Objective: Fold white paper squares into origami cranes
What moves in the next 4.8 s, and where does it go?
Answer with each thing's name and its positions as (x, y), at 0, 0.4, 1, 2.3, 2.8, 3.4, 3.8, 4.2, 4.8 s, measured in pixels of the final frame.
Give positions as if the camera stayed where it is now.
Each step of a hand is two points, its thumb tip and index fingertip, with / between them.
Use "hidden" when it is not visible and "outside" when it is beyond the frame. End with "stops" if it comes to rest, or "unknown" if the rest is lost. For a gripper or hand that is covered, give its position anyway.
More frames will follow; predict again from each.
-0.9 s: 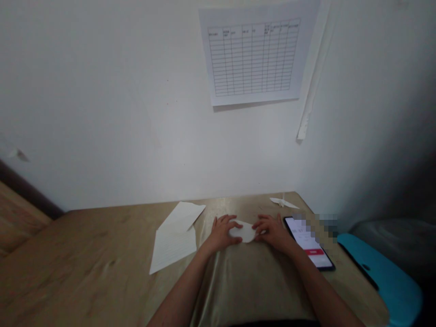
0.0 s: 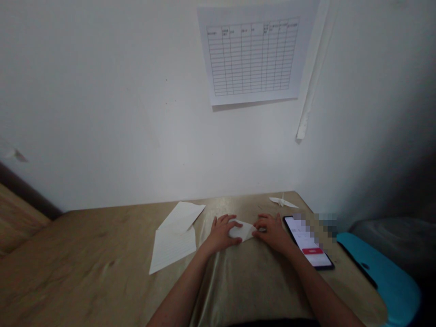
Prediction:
left hand: (240, 244)/(242, 227) (240, 244)/(242, 227) (244, 242)/(241, 227) (244, 243)/(241, 227) (243, 236)/(241, 228) (242, 234)/(241, 227) (245, 237)/(241, 227) (244, 240)/(240, 228) (243, 243)/(246, 228)

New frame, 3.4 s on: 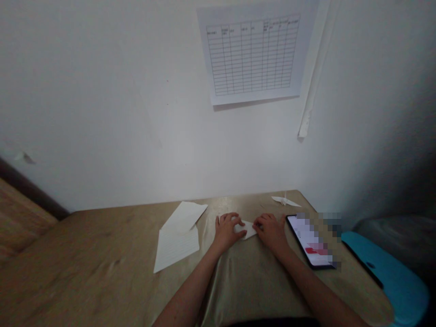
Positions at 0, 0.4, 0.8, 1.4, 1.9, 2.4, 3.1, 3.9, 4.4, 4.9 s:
left hand: (244, 233)/(243, 226) (247, 236)/(243, 227) (246, 239)/(242, 227) (245, 242)/(248, 227) (246, 241)/(247, 227) (245, 243)/(247, 227) (245, 242)/(248, 228) stops
right hand: (256, 224)/(254, 227) (255, 224)/(254, 226) (254, 224)/(254, 225) (254, 225)/(253, 226) (249, 233)/(254, 225) (263, 229)/(258, 216) (272, 226)/(260, 219) (261, 219)/(261, 219) (258, 227)/(258, 218) (256, 238)/(256, 220)

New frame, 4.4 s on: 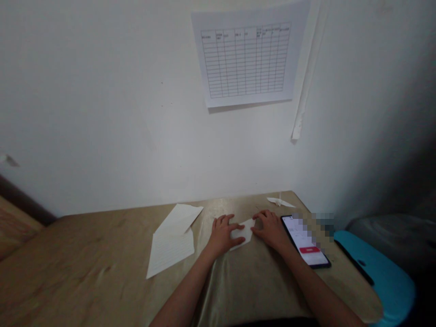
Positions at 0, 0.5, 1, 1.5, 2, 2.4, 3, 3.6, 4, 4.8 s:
right hand: (254, 229)/(254, 219) (252, 239)/(252, 221) (253, 238)/(253, 220) (254, 229)/(254, 219) (257, 219)/(256, 218) (259, 216)/(257, 216) (259, 216)/(258, 216) (256, 224)/(255, 216) (254, 233)/(252, 217) (253, 237)/(254, 217)

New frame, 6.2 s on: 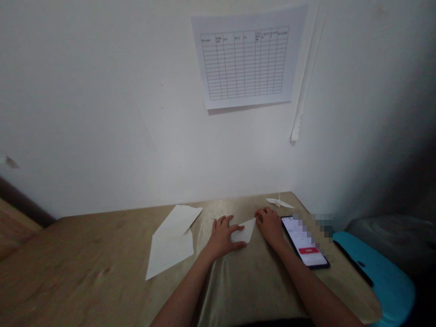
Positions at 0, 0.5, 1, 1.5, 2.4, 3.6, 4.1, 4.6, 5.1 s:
small folded white paper: (243, 233) (243, 233) (242, 233) (241, 232) (240, 226) (240, 225) (239, 222) (240, 219) (240, 223)
left hand: (245, 248)/(243, 228) (245, 248)/(245, 230) (243, 247)/(245, 228) (243, 241)/(244, 230) (241, 236)/(242, 228) (241, 231)/(243, 232) (239, 229)/(242, 230) (231, 217)/(233, 218) (229, 220)/(229, 221)
right hand: (258, 217)/(257, 216) (256, 228)/(249, 220) (254, 235)/(247, 224) (253, 230)/(247, 226) (253, 232)/(246, 222) (252, 230)/(247, 229) (251, 229)/(247, 227) (250, 227)/(249, 226) (254, 222)/(251, 218)

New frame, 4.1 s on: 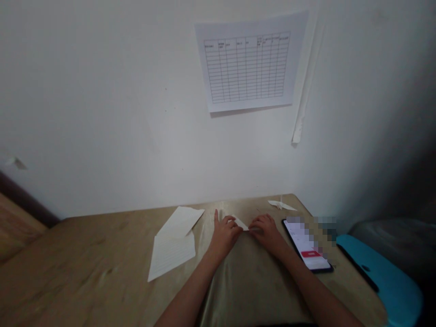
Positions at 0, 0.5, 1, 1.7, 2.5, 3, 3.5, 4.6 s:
small folded white paper: (240, 224) (242, 221) (242, 226) (241, 231) (239, 229) (243, 233) stops
left hand: (241, 231)/(244, 233) (233, 219)/(235, 220) (230, 222)/(231, 223) (232, 233)/(234, 225) (233, 237)/(234, 225) (241, 246)/(240, 230) stops
right hand: (252, 231)/(249, 229) (252, 230)/(251, 228) (255, 224)/(253, 220) (250, 247)/(246, 231) (253, 233)/(249, 232) (255, 230)/(254, 230) (251, 226)/(251, 228) (252, 226)/(251, 227)

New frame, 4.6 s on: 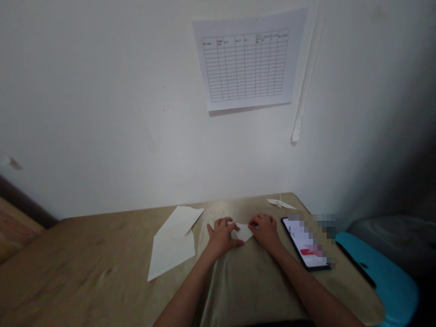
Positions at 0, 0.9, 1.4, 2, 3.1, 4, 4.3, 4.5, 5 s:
right hand: (251, 225)/(251, 226) (250, 226)/(250, 227) (249, 226)/(247, 226) (247, 232)/(248, 225) (250, 223)/(250, 224) (249, 223)/(249, 223) (249, 222)/(249, 220) (249, 228)/(248, 224) (248, 237)/(252, 219)

